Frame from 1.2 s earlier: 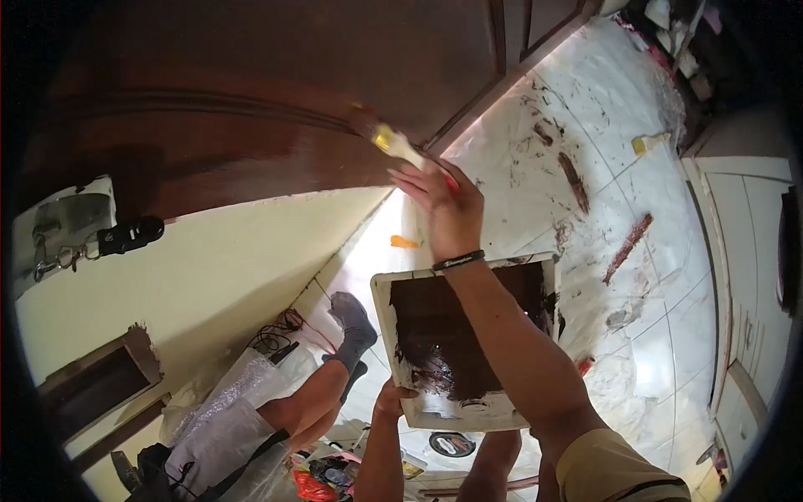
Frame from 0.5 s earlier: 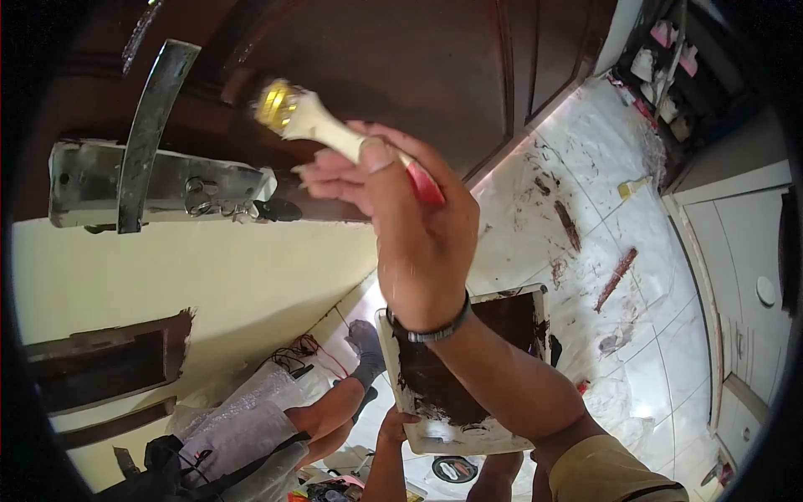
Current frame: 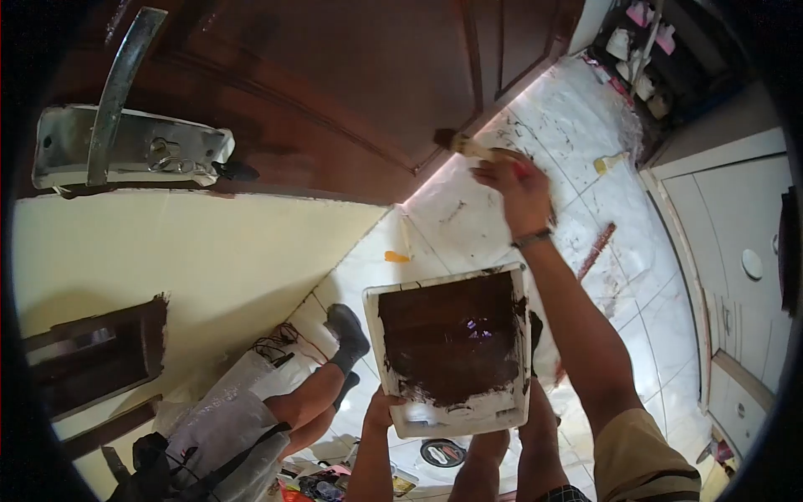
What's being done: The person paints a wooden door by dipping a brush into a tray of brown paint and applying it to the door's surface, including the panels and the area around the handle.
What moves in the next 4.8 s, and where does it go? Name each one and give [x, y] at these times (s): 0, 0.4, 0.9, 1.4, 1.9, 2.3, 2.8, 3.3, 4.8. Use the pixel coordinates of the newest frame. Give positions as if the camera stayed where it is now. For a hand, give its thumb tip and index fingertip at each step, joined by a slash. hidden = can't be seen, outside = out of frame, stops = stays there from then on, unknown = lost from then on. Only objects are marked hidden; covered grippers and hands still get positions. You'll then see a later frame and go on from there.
paintbrush with cream and red handle: [479, 152] [571, 281] [564, 269] [508, 141] [452, 191] [500, 130] [449, 186] [483, 146] [483, 140]
white paint tray: [450, 350] [492, 308] [520, 274] [467, 294] [417, 311] [420, 310] [417, 310] [414, 313] [412, 315]
left hand: [402, 401]/[405, 374] [439, 365]/[443, 338] [473, 329]/[480, 304] [427, 323]/[432, 311] [387, 336]/[391, 327] [397, 336]/[400, 329] [398, 342]/[401, 335] [390, 345]/[392, 329] [385, 351]/[387, 332]
right hand: [501, 154]/[491, 154] [581, 294]/[583, 279] [574, 278]/[572, 267] [517, 154]/[515, 148] [460, 197]/[457, 188] [502, 140]/[502, 133] [458, 197]/[454, 187] [483, 157]/[485, 148] [491, 147]/[489, 140]

